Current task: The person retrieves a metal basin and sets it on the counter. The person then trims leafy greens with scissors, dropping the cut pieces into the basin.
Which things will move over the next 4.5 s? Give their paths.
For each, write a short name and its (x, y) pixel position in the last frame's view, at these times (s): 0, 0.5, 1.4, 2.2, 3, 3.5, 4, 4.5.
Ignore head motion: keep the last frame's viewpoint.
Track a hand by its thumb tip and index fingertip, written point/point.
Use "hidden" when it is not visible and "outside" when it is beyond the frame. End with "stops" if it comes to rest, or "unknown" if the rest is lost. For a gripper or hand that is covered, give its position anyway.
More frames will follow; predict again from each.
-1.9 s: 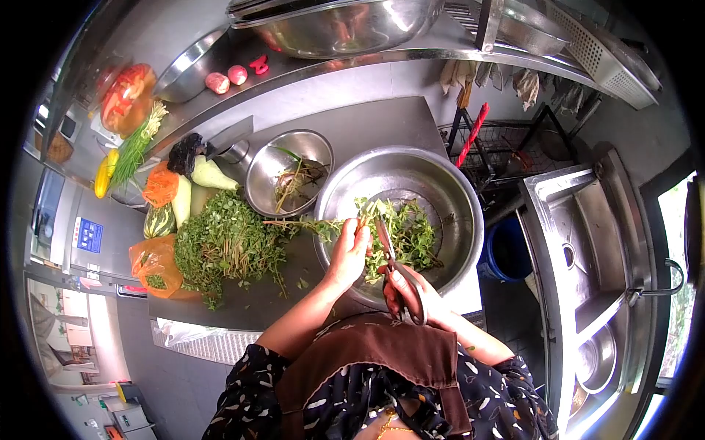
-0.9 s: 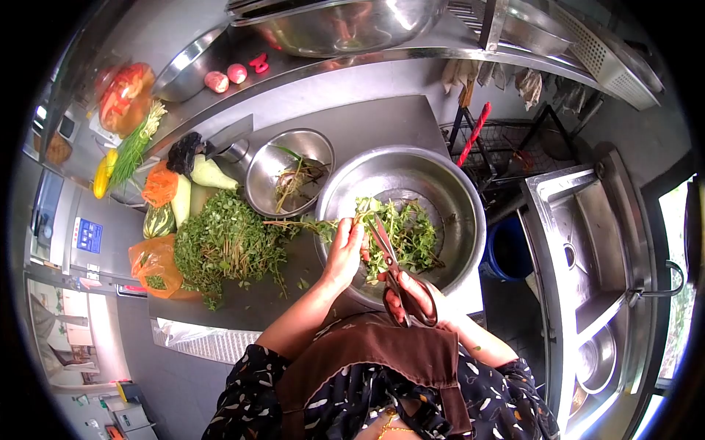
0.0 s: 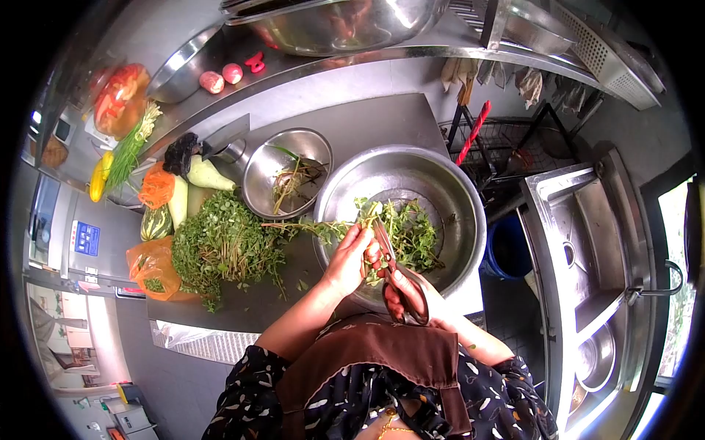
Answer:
short leafy sprig: (367, 229) (347, 225) hidden hidden hidden hidden hidden hidden
long leafy stem: (306, 227) (306, 227) (315, 230) (326, 238) (362, 209) (356, 228) (347, 226) (345, 233)
left hand: (364, 228)/(370, 234) (339, 211)/(348, 217) (282, 232)/(280, 228) (293, 239)/(291, 234) (346, 239)/(343, 230) (351, 233)/(354, 226) (340, 221)/(345, 214) (343, 229)/(346, 224)
right hand: (394, 271)/(379, 279) (411, 268)/(387, 277) (402, 283)/(387, 285) (390, 278)/(378, 289) (380, 292)/(378, 285) (387, 291)/(382, 287) (386, 301)/(383, 291) (379, 295)/(378, 288)

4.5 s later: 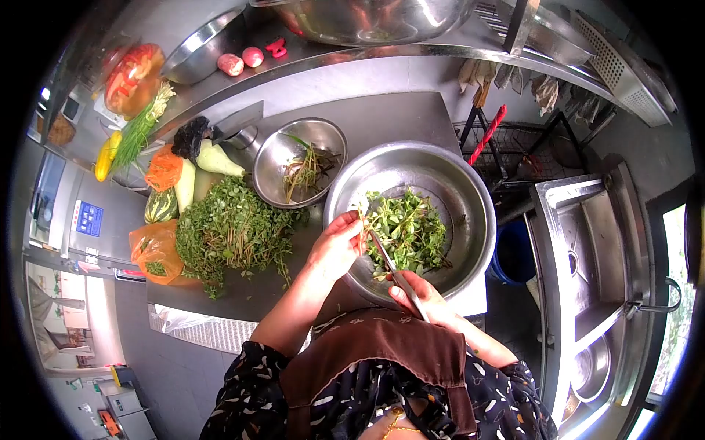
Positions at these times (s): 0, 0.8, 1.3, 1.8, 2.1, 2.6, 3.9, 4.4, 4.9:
kitchen scissors: (397, 275) (398, 270) (410, 263) (429, 260) (433, 263) (416, 262) (412, 267) (410, 266) (422, 259)
long leafy stem: (361, 225) (362, 214) (332, 182) hidden hidden hidden hidden hidden hidden
thin leafy stalk: hidden hidden hidden (402, 225) (398, 187) (392, 193) (392, 201) (392, 201) (387, 210)
left hand: (357, 221)/(359, 216) (358, 212)/(359, 209) (317, 181)/(325, 176) (402, 232)/(391, 230) (379, 198)/(380, 209) (373, 214)/(376, 222) (374, 225)/(376, 231) (374, 222)/(381, 229) (371, 228)/(377, 236)
right hand: (389, 290)/(387, 283) (392, 286)/(390, 279) (404, 270)/(400, 270) (423, 265)/(418, 266) (425, 274)/(420, 268) (410, 274)/(404, 266) (411, 276)/(399, 273) (409, 278)/(399, 275) (415, 270)/(408, 264)

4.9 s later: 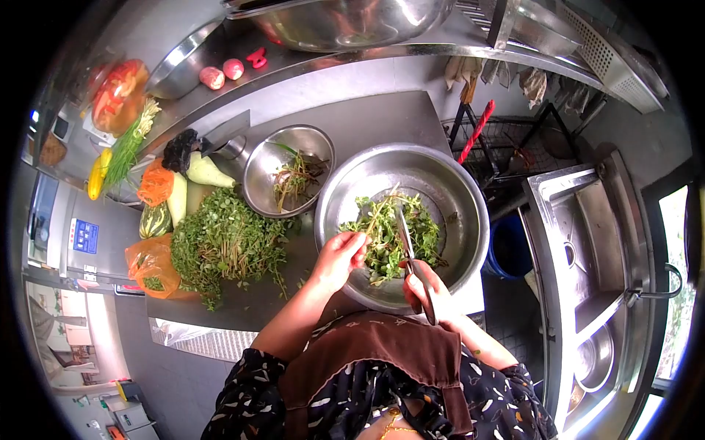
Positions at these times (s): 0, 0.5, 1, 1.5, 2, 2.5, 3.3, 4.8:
kitchen scissors: (413, 263) (407, 264) (394, 267) (348, 286) (311, 294) (297, 301) (327, 293) (413, 292)
thin leafy stalk: (377, 216) (366, 230) hidden hidden hidden hidden hidden hidden
bunch of leafy greens: (233, 235) (233, 235) (233, 235) (233, 235) (228, 229) (231, 235) (209, 230) (393, 186)
left hand: (361, 235)/(368, 242) (359, 246)/(362, 247) (224, 228)/(222, 224) (247, 264)/(222, 258) (238, 248)/(221, 244) (200, 255)/(189, 227) (192, 271)/(194, 266) (385, 239)/(373, 221)
right hand: (407, 275)/(400, 268) (398, 274)/(395, 272) (392, 280)/(390, 277) (341, 311)/(347, 291) (307, 319)/(314, 299) (292, 327)/(302, 304) (322, 320)/(328, 300) (404, 307)/(398, 300)

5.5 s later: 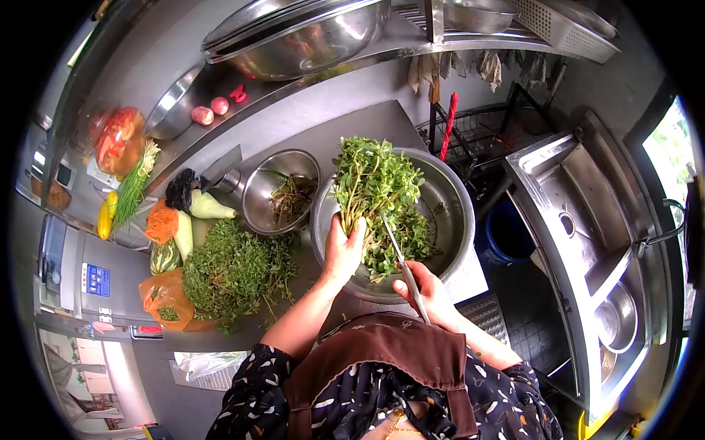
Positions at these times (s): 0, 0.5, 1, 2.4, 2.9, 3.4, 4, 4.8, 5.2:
kitchen scissors: (404, 267) (407, 269) (404, 274) (388, 268) (391, 268) (390, 266) (399, 257) (404, 263) (391, 263)
bunch of leafy greens: (370, 187) (369, 185) (361, 182) (359, 186) (357, 187) (365, 187) (359, 186) (346, 185) (349, 185)
left hand: (359, 220)/(354, 211) (362, 218)/(354, 214) (355, 212)/(347, 206) (352, 223)/(350, 218) (350, 221)/(346, 213) (355, 226)/(353, 216) (347, 220)/(344, 211) (333, 215)/(337, 213) (345, 227)/(340, 211)
right hand: (392, 283)/(399, 264) (393, 285)/(402, 267) (396, 287)/(397, 278) (375, 287)/(385, 266) (379, 287)/(386, 275) (377, 285)/(384, 272) (386, 270)/(390, 262) (394, 275)/(394, 270) (379, 279)/(386, 270)

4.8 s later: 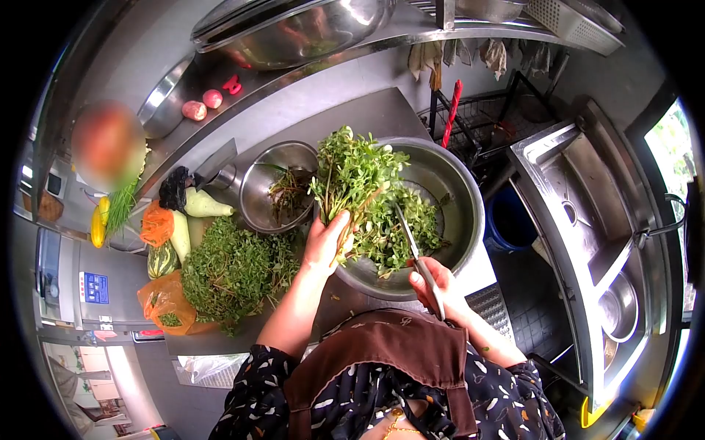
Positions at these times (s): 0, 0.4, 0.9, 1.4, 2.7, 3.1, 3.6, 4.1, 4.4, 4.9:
kitchen scissors: (419, 262) (405, 261) (413, 263) (423, 264) (447, 177) (297, 144) (396, 258) (402, 232) (405, 205) (359, 209)
bunch of leafy greens: (354, 179) (357, 180) (371, 188) (371, 190) (323, 195) (321, 210) (336, 187) (354, 181) (377, 180) (358, 179)
bare green stem: hidden hidden hidden hidden (363, 224) (250, 200) hidden hidden hidden hidden
left hand: (342, 213)/(345, 210) (356, 225)/(349, 208) (359, 234)/(352, 208) (357, 235)/(352, 210) (329, 232)/(321, 221) (330, 236)/(323, 223) (311, 219)/(318, 224) (348, 213)/(351, 212) (374, 220)/(372, 210) (359, 222)/(355, 211)
right hand: (410, 275)/(407, 268) (394, 280)/(399, 268) (406, 285)/(418, 260) (415, 283)/(423, 268) (406, 199)/(419, 171) (282, 171)/(291, 143) (391, 282)/(390, 263) (384, 266)/(391, 232) (391, 235)/(396, 205) (358, 232)/(357, 203)

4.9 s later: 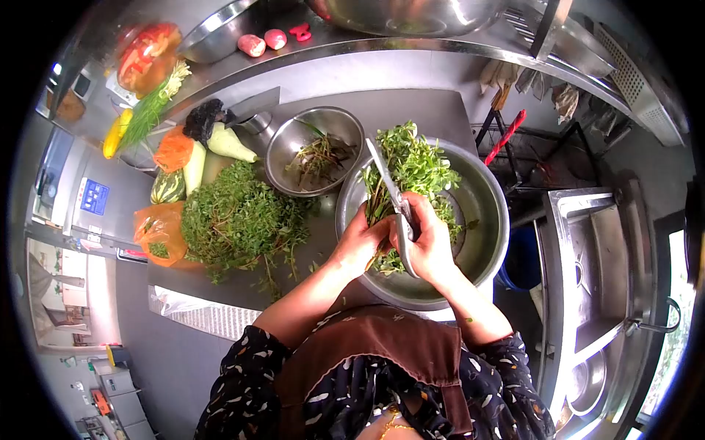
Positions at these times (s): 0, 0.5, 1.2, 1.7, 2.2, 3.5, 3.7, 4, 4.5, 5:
kitchen scissors: (399, 207) (321, 107) (407, 196) (403, 157) (405, 227) (434, 272) (441, 271) (419, 275) (424, 272) (465, 255)
bunch of leafy greens: (405, 174) (346, 179) (390, 175) (375, 184) (376, 182) (418, 200) (418, 197) (418, 200) (415, 203) (408, 203)
thick stem piece: (388, 214) (287, 158) hidden hidden hidden hidden hidden hidden hidden hidden
grassy green sprig: hidden hidden (415, 214) (431, 147) (316, 152) stops
left hand: (392, 218)/(391, 205) (346, 203)/(349, 203) (380, 213)/(387, 204) (380, 221)/(379, 214) (369, 219)/(365, 205) (399, 234)/(393, 211) (396, 234)/(390, 208) (402, 239)/(393, 209) (380, 211)/(385, 209) (375, 208)/(370, 191)
right hand: (390, 229)/(399, 199) (313, 125)/(325, 96) (388, 216)/(405, 197) (362, 162)/(383, 131) (387, 256)/(398, 228) (416, 284)/(431, 269) (422, 284)/(431, 269) (405, 292)/(414, 276) (409, 285)/(420, 271) (465, 251)/(449, 253)

